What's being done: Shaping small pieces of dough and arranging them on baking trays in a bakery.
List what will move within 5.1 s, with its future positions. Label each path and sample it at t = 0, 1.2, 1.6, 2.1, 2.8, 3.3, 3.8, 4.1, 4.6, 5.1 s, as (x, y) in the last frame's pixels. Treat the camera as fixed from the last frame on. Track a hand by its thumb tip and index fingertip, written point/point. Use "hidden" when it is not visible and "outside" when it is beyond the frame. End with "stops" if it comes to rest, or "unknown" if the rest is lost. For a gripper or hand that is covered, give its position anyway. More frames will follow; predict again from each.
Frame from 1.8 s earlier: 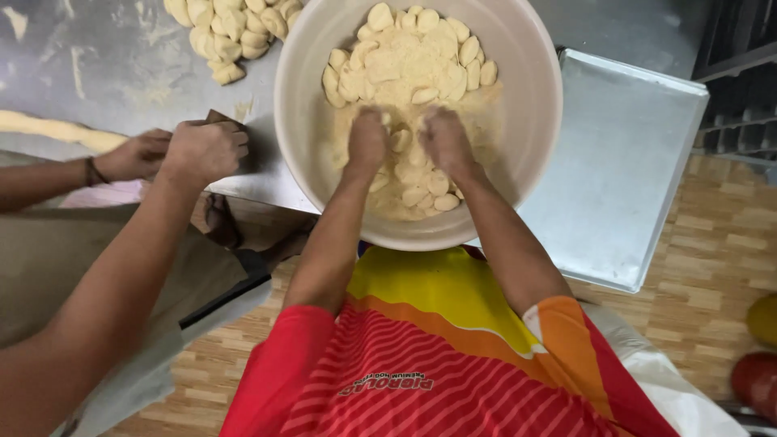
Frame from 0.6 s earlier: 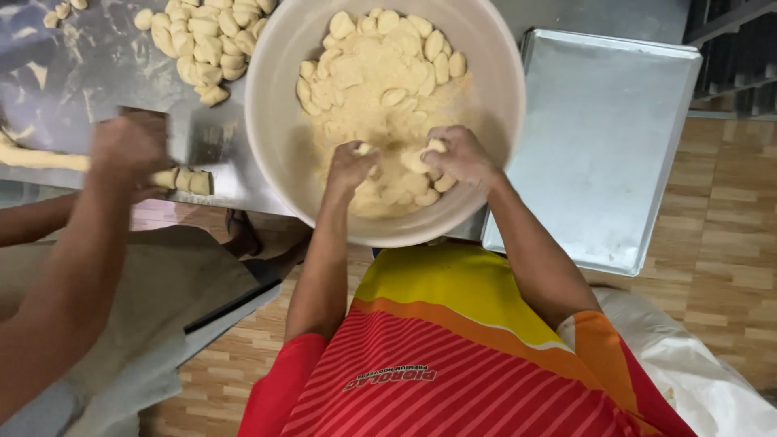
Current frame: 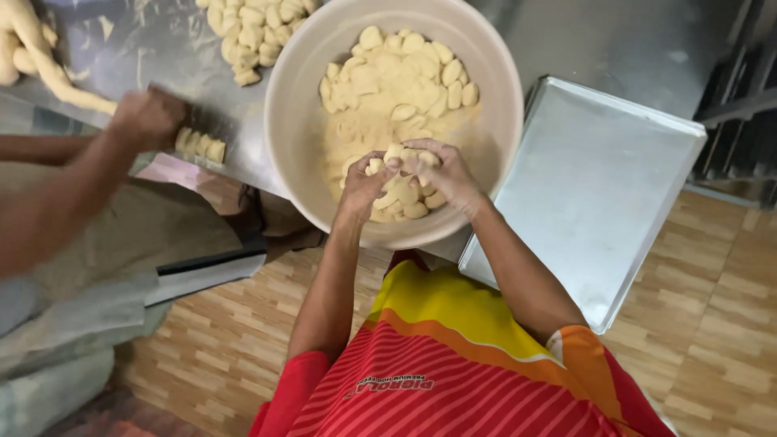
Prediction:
oval dough piece: hidden hidden (594, 120) (643, 139) (652, 144) (649, 141) (645, 137) (664, 144) stops
oval dough piece: hidden hidden hidden hidden hidden (611, 147) (547, 162) (540, 148) (547, 137) (546, 139)
oval dough piece: hidden hidden hidden hidden hidden hidden hidden (624, 145) (582, 145) (582, 147)
left hand: (400, 160)/(392, 155) (536, 146)/(528, 127) (566, 105)/(548, 100) (623, 104)/(600, 96) (637, 139)/(636, 118) (633, 138)/(627, 132) (564, 166)/(560, 150) (553, 148)/(549, 135) (555, 146)/(550, 127) (480, 184)/(480, 169)
right hand: (410, 160)/(409, 142) (591, 143)/(599, 139) (596, 125)/(608, 115) (642, 135)/(652, 124) (664, 136)/(671, 130) (632, 132)/(641, 138) (643, 127)/(647, 125) (624, 143)/(632, 131) (594, 149)/(599, 143) (571, 139)/(577, 126)

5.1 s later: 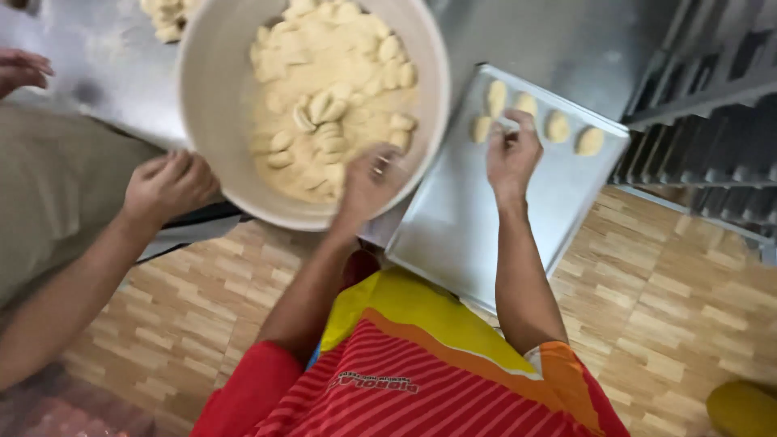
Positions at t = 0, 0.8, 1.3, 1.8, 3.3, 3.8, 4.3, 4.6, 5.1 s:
oval dough piece: hidden hidden hidden hidden hidden hidden (463, 164) (472, 166) (489, 169)
oval dough piece: hidden hidden hidden hidden hidden (558, 193) (491, 181) (502, 182) (521, 185)
left hand: (401, 171)/(401, 155) (311, 191)/(306, 177) (301, 187)/(305, 172) (310, 166)/(316, 154) (539, 173)/(541, 151) (514, 179)/(516, 157) (472, 170)/(469, 151) (469, 183)/(466, 172) (390, 180)/(390, 174)
right hand: (495, 131)/(500, 118) (333, 161)/(352, 168) (285, 165)/(316, 153) (349, 160)/(347, 143) (574, 177)/(588, 169) (562, 189)/(572, 177) (499, 180)/(505, 168) (490, 169)/(495, 160) (375, 135)/(400, 111)

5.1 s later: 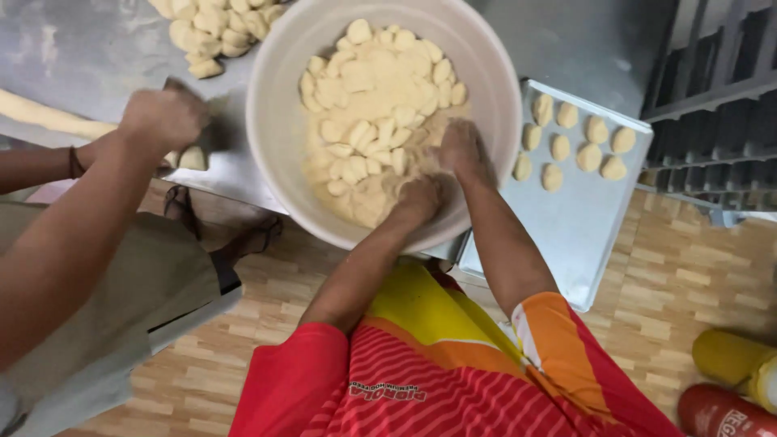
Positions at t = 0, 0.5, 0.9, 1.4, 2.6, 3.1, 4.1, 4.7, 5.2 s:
oval dough piece: hidden hidden hidden hidden hidden hidden (479, 145) (587, 184) (590, 185)
left hand: (439, 188)/(435, 183) (345, 124)/(315, 118) (362, 139)/(344, 124) (389, 151)/(369, 141) (359, 150)/(360, 136) (359, 123)/(345, 118) (495, 146)/(489, 136) (599, 191)/(583, 176) (525, 193)/(520, 183)
right hand: (431, 147)/(451, 121) (432, 126)/(441, 119) (404, 123)/(401, 128) (400, 140)/(404, 135) (429, 130)/(431, 118) (424, 146)/(427, 134) (609, 195)/(624, 186) (623, 196)/(633, 188) (584, 219)/(586, 208)

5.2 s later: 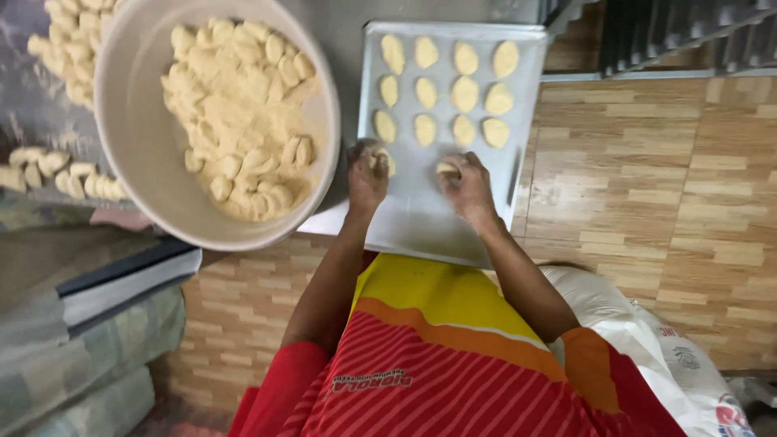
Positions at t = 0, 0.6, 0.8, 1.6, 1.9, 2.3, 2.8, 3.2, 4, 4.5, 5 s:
oval dough piece: (447, 169) (414, 160) (410, 163) (418, 154) stops
left hand: (389, 159)/(384, 149) (383, 167)/(373, 156) (384, 171)/(375, 160) (314, 184)/(319, 179) (242, 190)/(237, 186) (253, 203)/(246, 192) (188, 164)/(182, 163) (212, 158)/(204, 154) (228, 145)/(225, 135) (214, 167)/(213, 154) (214, 164)/(210, 156)
right hand: (442, 177)/(444, 164) (410, 160)/(417, 156) (408, 164)/(413, 157) (447, 165)/(452, 157) (374, 166)/(370, 156) (279, 158)/(294, 134) (243, 174)/(239, 155) (199, 194)/(208, 174) (193, 137)/(221, 128) (204, 135)/(241, 126) (248, 165)/(255, 153)

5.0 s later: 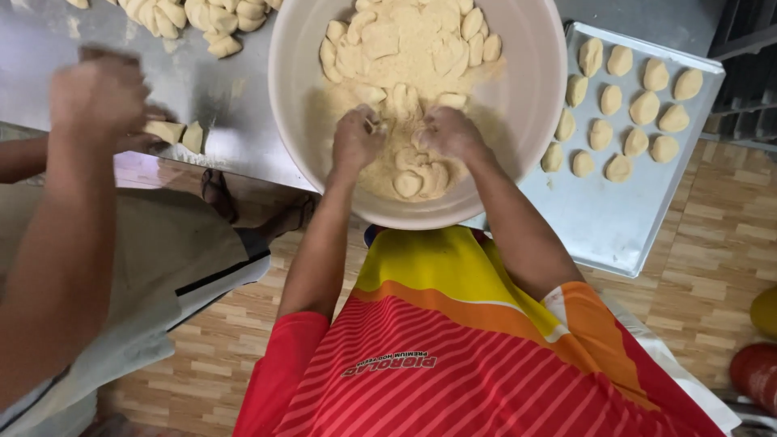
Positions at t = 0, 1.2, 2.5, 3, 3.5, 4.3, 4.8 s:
oval dough piece: hidden (656, 183) (658, 166) stops
oval dough piece: hidden (587, 205) (547, 177) stops
oval dough piece: hidden (599, 175) (575, 181) stops
oval dough piece: hidden (628, 168) (616, 190) stops
oval dough piece: hidden hidden hidden hidden (651, 209) (635, 209) (635, 209)
left hand: (381, 129)/(371, 119) (607, 187)/(593, 172) (592, 204)/(582, 190) (587, 196)/(575, 172) (625, 195)/(626, 187) (416, 191)/(404, 163) (420, 168)/(416, 150)
right hand: (425, 135)/(424, 125) (626, 181)/(637, 179) (610, 203)/(616, 196) (599, 208)/(605, 194) (650, 214)/(659, 203) (446, 190)/(442, 169) (426, 169)/(429, 146)

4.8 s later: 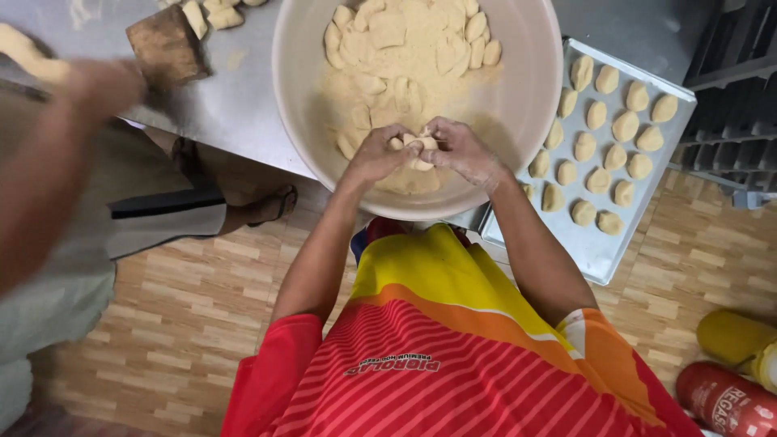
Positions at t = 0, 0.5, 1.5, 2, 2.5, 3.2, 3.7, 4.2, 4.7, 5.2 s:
metal baking tray: (590, 158) (590, 158) (590, 158) (590, 158) (590, 158) (590, 158) (590, 158) (590, 158) (590, 158) (575, 150)
oval dough piece: hidden hidden (531, 223) (557, 229) (541, 228) stops
oval dough piece: hidden hidden hidden hidden hidden hidden (567, 167) (601, 250) (607, 253) (607, 253)
left hand: (417, 154)/(414, 137) (400, 167)/(399, 146) (531, 220)/(512, 195) (580, 229)/(575, 221) (532, 213)/(545, 204) (353, 145)/(345, 135) (368, 146)/(356, 136) (461, 145)/(468, 141) (509, 224)/(500, 212) (477, 216)/(471, 212)
right hand: (422, 157)/(427, 135) (423, 176)/(419, 161) (539, 232)/(546, 216) (579, 251)/(584, 232) (568, 242)/(576, 227) (438, 142)/(440, 122) (556, 183)/(570, 168) (608, 252)/(616, 238) (620, 224)/(630, 219) (622, 248)/(621, 249)

